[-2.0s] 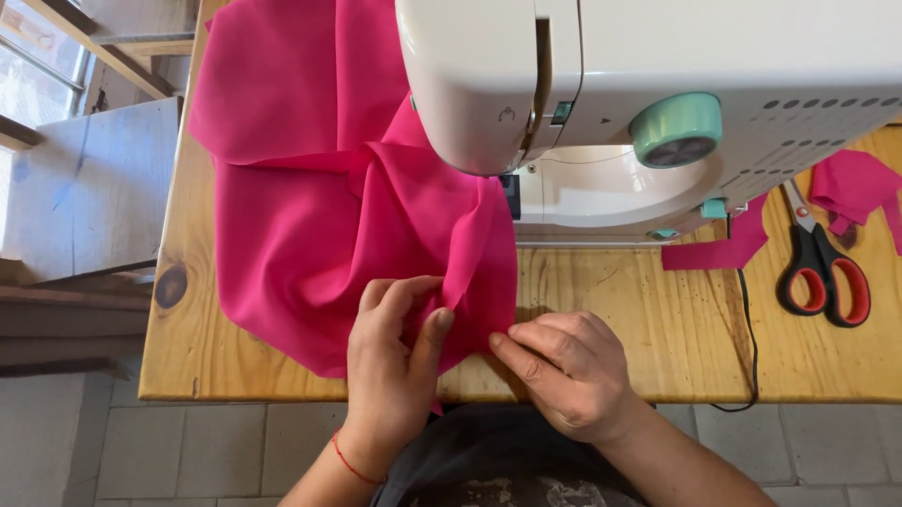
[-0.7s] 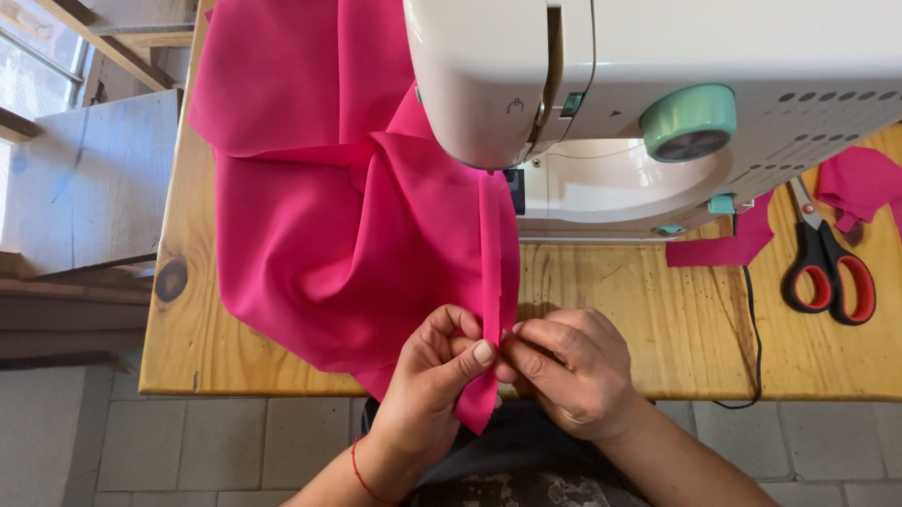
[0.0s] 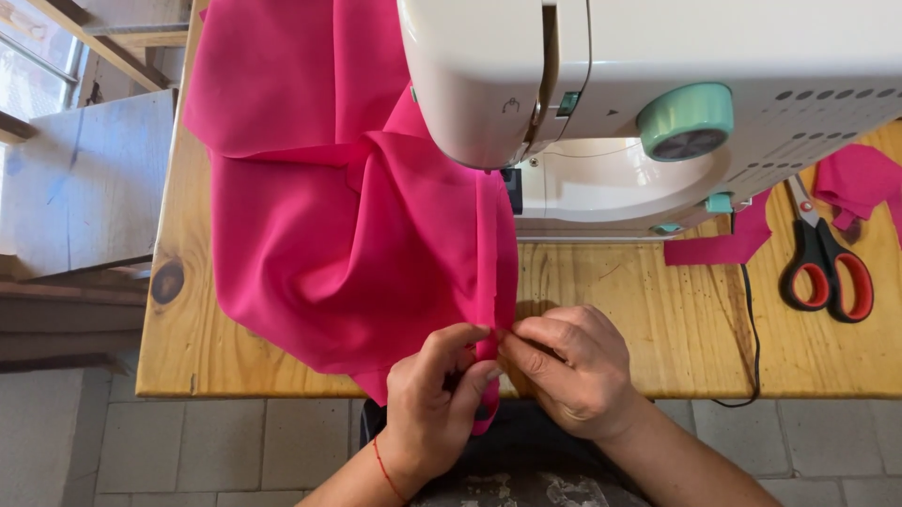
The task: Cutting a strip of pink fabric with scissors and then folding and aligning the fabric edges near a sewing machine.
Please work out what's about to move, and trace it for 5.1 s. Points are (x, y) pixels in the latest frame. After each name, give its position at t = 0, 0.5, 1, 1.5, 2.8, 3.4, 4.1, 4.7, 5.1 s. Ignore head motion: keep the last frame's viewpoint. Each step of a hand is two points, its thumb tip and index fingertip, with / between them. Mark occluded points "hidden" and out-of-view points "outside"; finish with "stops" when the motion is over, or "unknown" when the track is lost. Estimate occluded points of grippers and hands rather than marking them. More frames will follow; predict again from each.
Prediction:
left hand: (494, 363)/(481, 332) (464, 350)/(489, 334) (487, 343)/(510, 318) (490, 266)/(501, 221) (484, 294)/(510, 278) (443, 330)/(454, 318) (451, 339)/(443, 319) (461, 346)/(477, 326) (472, 371)/(492, 333)
right hand: (508, 348)/(497, 333) (506, 342)/(499, 331) (511, 344)/(504, 335) (504, 348)/(500, 337) (510, 350)/(493, 338) (503, 300)/(501, 272) (497, 219)/(475, 219) (511, 224)/(485, 228) (510, 220)/(493, 221)

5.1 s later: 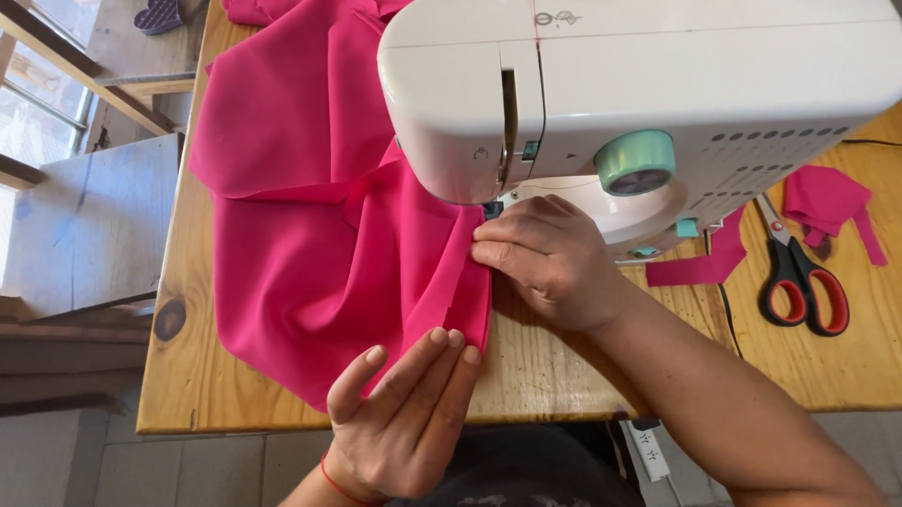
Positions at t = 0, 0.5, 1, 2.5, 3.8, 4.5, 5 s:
large pink fabric piece with binding strip: (350, 225) (352, 225) (351, 224) (355, 224) (353, 224) (335, 215) (330, 212)
left hand: (454, 392)/(474, 356) (477, 388)/(492, 355) (501, 392)/(479, 353) (481, 249)/(456, 233) (486, 265)/(474, 228) (476, 290)/(478, 228) (471, 303)/(472, 230)
right hand: (488, 249)/(474, 251) (490, 301)/(473, 292) (488, 329)/(461, 308) (475, 328)/(477, 323) (474, 322)/(478, 323) (471, 333)/(479, 329) (471, 323)/(477, 322)

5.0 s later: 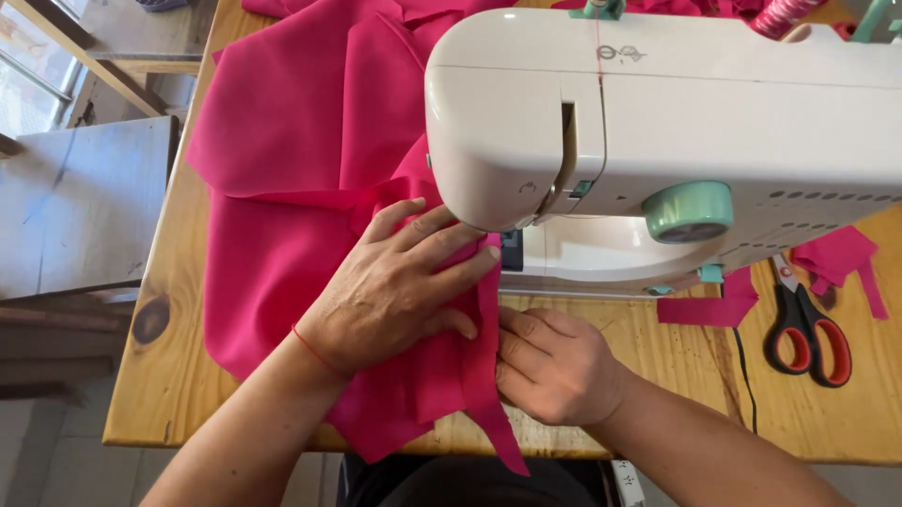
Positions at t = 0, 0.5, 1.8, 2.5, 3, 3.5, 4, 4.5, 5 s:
large pink fabric piece with binding strip: (345, 225) (342, 228) (343, 227) (344, 227) (364, 239) stops
left hand: (487, 334)/(494, 257) (488, 326)/(493, 255) (489, 314)/(493, 246) (473, 285)/(493, 246) (468, 353)/(475, 357) (487, 389)/(493, 376) (476, 396)/(489, 377) (480, 393)/(490, 382) (465, 388)/(487, 371)
right hand: (487, 357)/(490, 354) (487, 352)/(485, 351) (487, 347)/(481, 341) (495, 347)/(497, 352) (502, 370)/(491, 358) (525, 378)/(526, 356) (497, 388)/(506, 355) (490, 388)/(506, 358) (490, 391)/(509, 354)

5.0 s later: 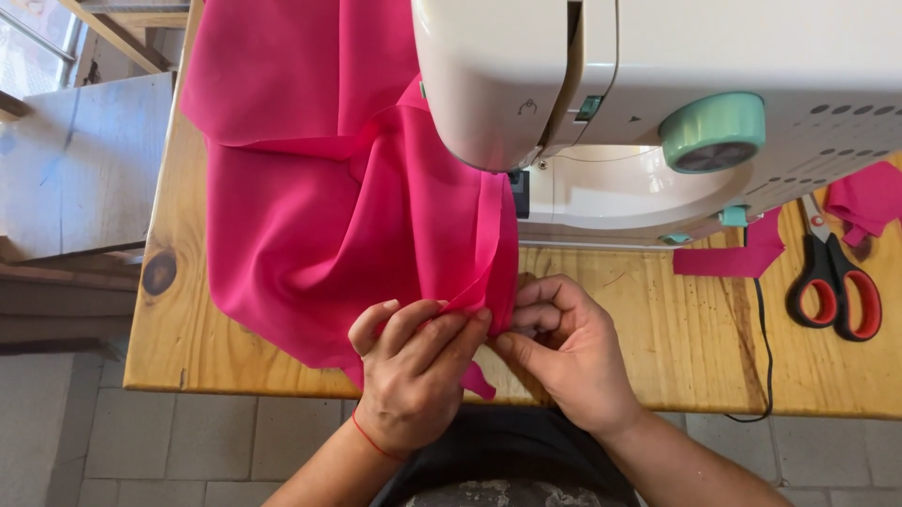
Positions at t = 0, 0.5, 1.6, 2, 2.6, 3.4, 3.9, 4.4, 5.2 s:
left hand: (465, 333)/(489, 317) (477, 341)/(492, 317) (482, 349)/(490, 331) (493, 354)/(490, 337) outside/(488, 397) (461, 312)/(453, 295) (454, 318)/(449, 323) (434, 321)/(457, 291) (451, 327)/(458, 314)
right hand: (494, 339)/(513, 303) (490, 344)/(509, 302) (519, 334)/(524, 299) (510, 338)/(499, 319) (516, 352)/(506, 338) (478, 347)/(486, 325) (502, 338)/(485, 321) (510, 341)/(487, 323) (513, 339)/(491, 322)

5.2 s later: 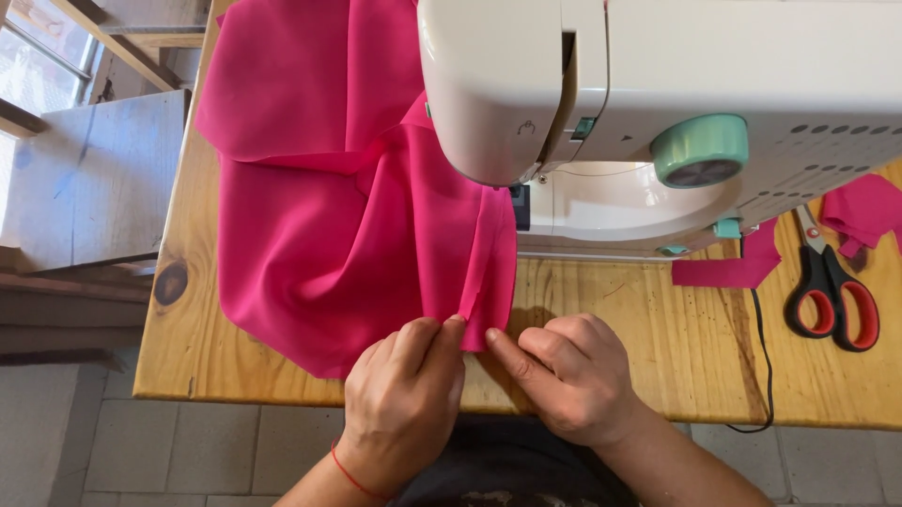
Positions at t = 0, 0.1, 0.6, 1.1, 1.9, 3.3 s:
large pink fabric piece with binding strip: (362, 199) (363, 198) (364, 199) (365, 199) (367, 198) (355, 180)
left hand: (453, 334)/(460, 321) (460, 342)/(471, 327) (480, 355)/(495, 325) (486, 352)/(496, 333) (492, 364)/(495, 334) (454, 227)/(476, 222)
right hand: (512, 346)/(491, 328) (504, 345)/(494, 330) (505, 352)/(501, 338) (494, 356)/(504, 341) (494, 344)/(497, 321) (482, 332)/(488, 338)

